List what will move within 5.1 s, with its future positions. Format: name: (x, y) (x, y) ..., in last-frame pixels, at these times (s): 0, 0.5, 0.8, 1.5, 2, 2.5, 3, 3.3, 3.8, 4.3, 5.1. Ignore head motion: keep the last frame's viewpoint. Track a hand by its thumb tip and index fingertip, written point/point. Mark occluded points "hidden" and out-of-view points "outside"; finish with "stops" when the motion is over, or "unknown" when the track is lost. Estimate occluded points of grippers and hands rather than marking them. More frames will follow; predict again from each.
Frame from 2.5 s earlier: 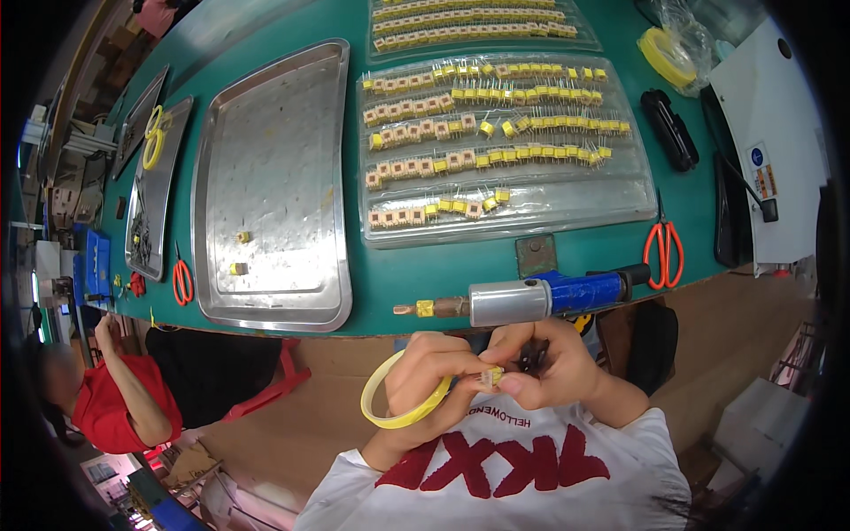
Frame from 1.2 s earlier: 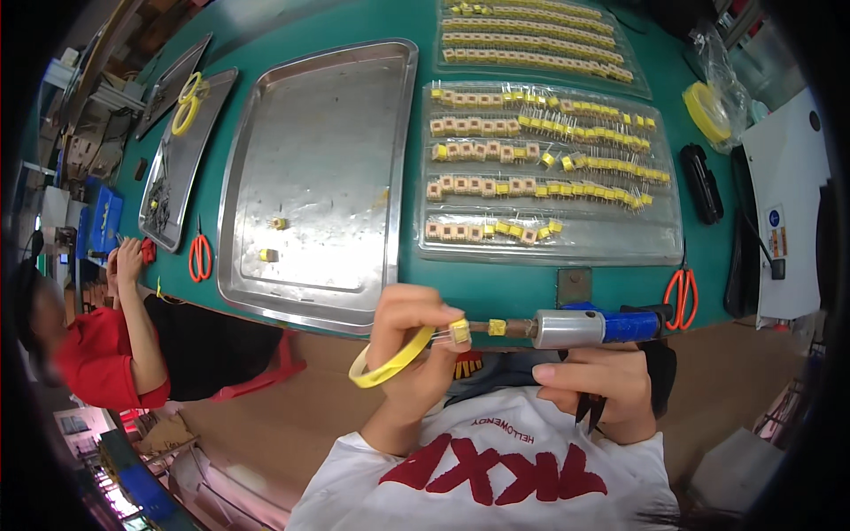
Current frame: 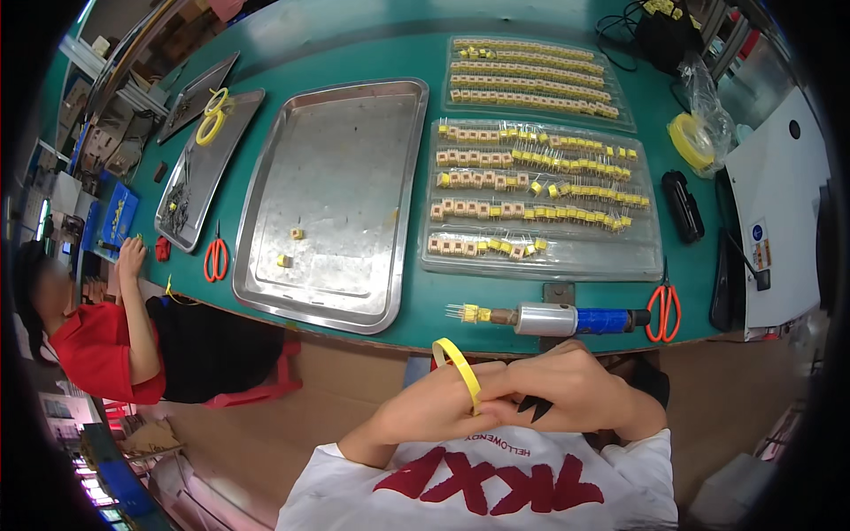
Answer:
yellow tape roll: (457, 372) (471, 360) (474, 347) (469, 344) (466, 387) (463, 357) (470, 344) (472, 341) (468, 331) stops
black thread snips: (535, 405) (510, 409) (525, 300) (567, 257) (552, 410) (517, 369) (521, 298) (517, 296) (506, 277) (544, 298) (517, 316)
left hand: (514, 409)/(526, 391) (478, 403)/(498, 413) (468, 355)/(505, 405) (470, 358)/(516, 397) (483, 428)/(505, 428) (472, 389)/(500, 411) (472, 365)/(507, 407) (479, 363)/(510, 402) (476, 349)/(509, 389) (479, 357)/(510, 382) (479, 356)/(485, 394)
right hand: (495, 411)/(483, 385) (477, 398)/(469, 362) (477, 312)/(484, 299) (525, 271)/(517, 263) (517, 416)/(494, 359) (493, 379)/(486, 347) (486, 319)/(498, 306) (487, 320)/(498, 305) (475, 313)/(492, 320) (509, 326)/(489, 304) (488, 340)/(494, 322)

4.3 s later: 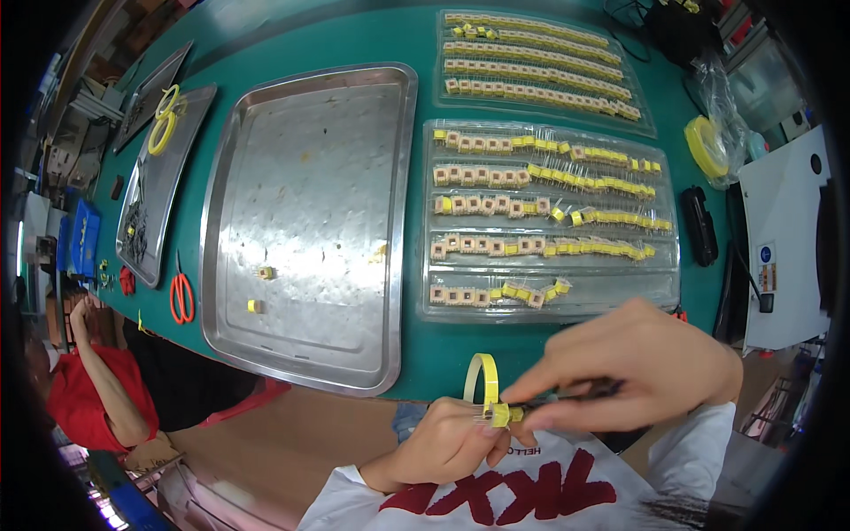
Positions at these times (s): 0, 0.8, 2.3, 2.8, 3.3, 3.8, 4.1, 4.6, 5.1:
yellow tape roll: (482, 385) (481, 383) (489, 384) (493, 360) (497, 365) (502, 372) (429, 364) (229, 346) (335, 450)
black thread snips: (584, 390) (550, 403) (706, 309) hidden hidden hidden hidden hidden hidden
small yellow transformer with pins: (499, 416) (492, 412) (495, 413) (495, 413) (495, 413) (495, 413) (495, 413) (242, 370) (324, 265)
small yellow transformer with pins: (562, 285) (562, 285) (562, 285) (562, 285) (562, 285) (562, 285) (562, 285) (562, 285) (588, 292)
blue and silver hand-crank winder: hidden hidden (589, 361) (595, 368) (593, 402) stops
left hand: (495, 417)/(526, 434) (495, 417)/(500, 446) (486, 418)/(492, 431) (499, 404)/(508, 403) (480, 392)/(505, 408) (486, 403)/(503, 415) (424, 388)/(461, 386) (239, 370)/(253, 340) (325, 509)/(334, 472)
right hand: (543, 422)/(520, 396) (517, 433)/(522, 409) (675, 335)/(687, 318) (659, 405)/(666, 389) (622, 431)/(649, 414) (556, 435)/(542, 428) (579, 452)/(569, 445) (624, 301)/(626, 260) (599, 318)/(602, 282)

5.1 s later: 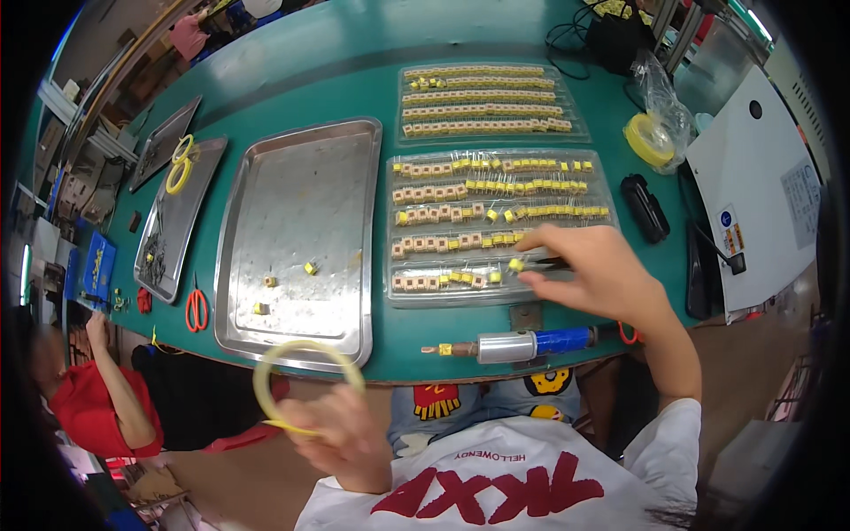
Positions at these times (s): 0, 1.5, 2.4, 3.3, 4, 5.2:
yellow tape roll: (308, 388) (440, 393) (422, 401) (421, 398) (407, 406) (406, 409)
small yellow transformer with pins: (515, 265) (478, 437) (485, 431) stops
left hand: (297, 449)/(305, 404) (481, 450)/(479, 424) (481, 427)/(480, 415) (486, 429)/(479, 415) (474, 422)/(474, 411) (480, 428)/(482, 414)
right hand: (532, 288)/(529, 258) (491, 444)/(487, 424) (491, 434)/(488, 411) (490, 445)/(488, 414) (490, 438)/(484, 410) (490, 430)/(485, 403)

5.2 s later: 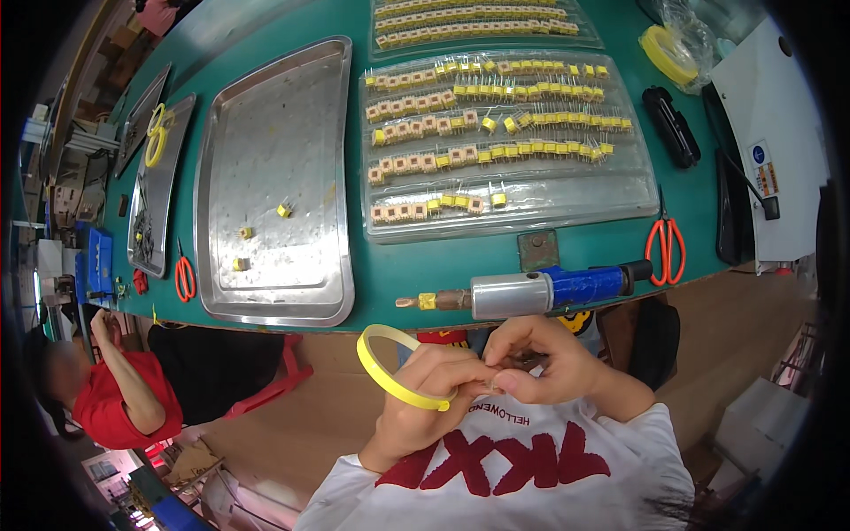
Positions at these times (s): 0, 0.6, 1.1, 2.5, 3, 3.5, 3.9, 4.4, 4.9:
yellow tape roll: (402, 366) (400, 369) (398, 357) (400, 362) (397, 359) (336, 295) (346, 282) (312, 275) (410, 297)
black thread snips: (526, 361) (526, 365) (538, 366) (529, 363) (527, 360) (546, 349) (577, 357) (575, 376) (521, 369)
small yellow transformer with pins: (493, 385) (496, 382) (487, 386) (493, 380) (487, 389) (400, 307) (414, 300) (401, 304) (422, 299)
left hand: (489, 384)/(489, 371) (486, 375)/(486, 370) (489, 385)/(482, 365) (485, 378)/(482, 366) (484, 384)/(480, 373) (421, 304)/(398, 292) (432, 296)/(409, 282) (404, 307)/(400, 280) (418, 351)/(394, 264)
right hand: (499, 390)/(492, 359) (501, 387)/(496, 349) (501, 402)/(494, 352) (500, 392)/(478, 339) (499, 401)/(471, 338) (515, 378)/(497, 342) (543, 395)/(530, 364) (530, 395)/(520, 373) (468, 365)/(454, 342)

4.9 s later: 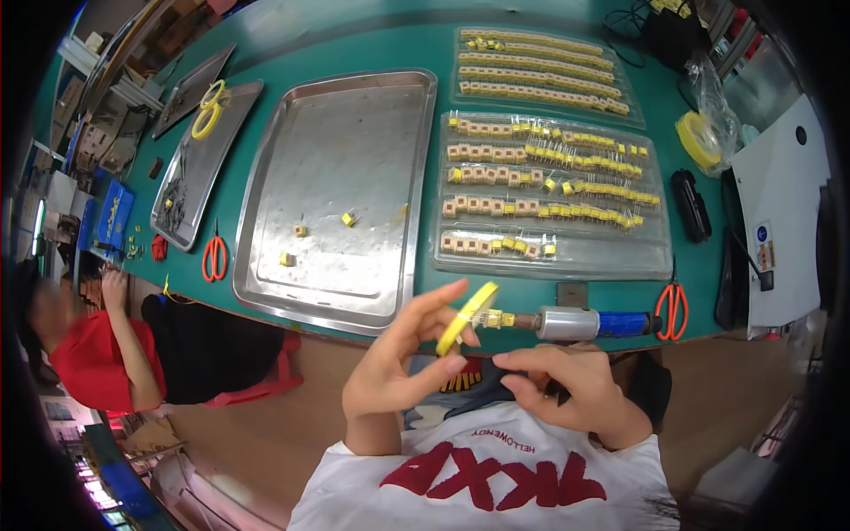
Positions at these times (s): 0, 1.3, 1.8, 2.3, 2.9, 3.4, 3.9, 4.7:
yellow tape roll: (467, 319) (497, 360) (494, 339) (483, 329) (486, 324) (486, 325) (482, 347) (478, 359)
black thread snips: (555, 389) (549, 344) (544, 273) (521, 278) (560, 309) (546, 311) (614, 342) (680, 372)
left hand: (465, 367)/(458, 288) (500, 389)/(502, 386) (502, 375)/(497, 381) (495, 361)/(486, 373) (492, 358)/(486, 370) (492, 357)/(482, 371) (478, 379)/(489, 395) (475, 403)/(489, 413)
right hand: (507, 384)/(503, 361) (515, 354)/(518, 335) (514, 311)/(520, 300) (491, 319)/(509, 319) (524, 336)/(519, 316) (511, 338)/(524, 324) (652, 302)/(652, 292) (644, 388)/(663, 364)

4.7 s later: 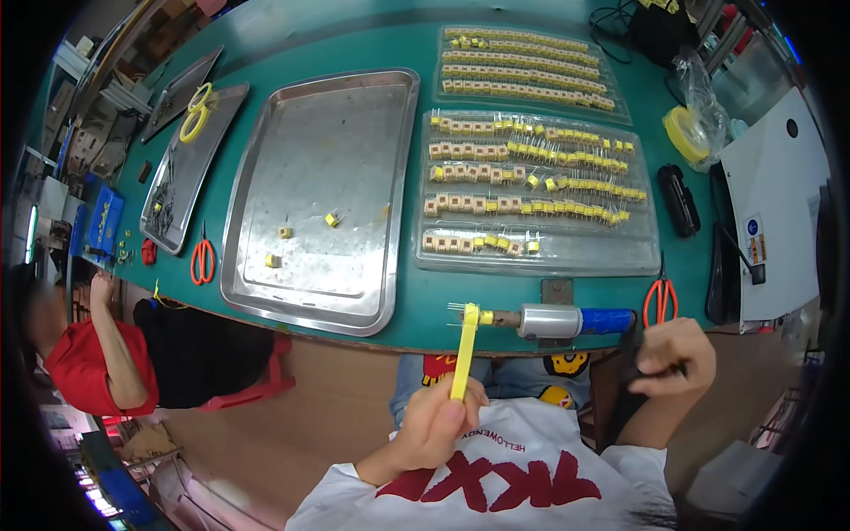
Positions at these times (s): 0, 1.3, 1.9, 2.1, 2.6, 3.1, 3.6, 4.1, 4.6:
yellow tape roll: (464, 358) (468, 328) (472, 321) (467, 321) (477, 329) (477, 331) (476, 315) (477, 301) (475, 304)
black thread snips: (671, 370) (713, 272) (704, 280) (700, 282) (693, 288) hidden hidden hidden (718, 326)
left hand: (460, 403)/(476, 413) (462, 359)/(476, 380) (465, 352)/(480, 368) (460, 350)/(475, 365) (470, 363)/(488, 371) (472, 366)/(487, 379) (471, 350)/(488, 364) (475, 333)/(489, 348) (452, 332)/(491, 347)
right hand: (634, 386)/(653, 362) (670, 285)/(676, 275) (625, 325)/(633, 310) (657, 391)/(672, 360) (669, 261)/(659, 261) (645, 397)/(655, 356) (629, 298)/(643, 283) (642, 398)/(656, 363) (680, 303)/(694, 287)

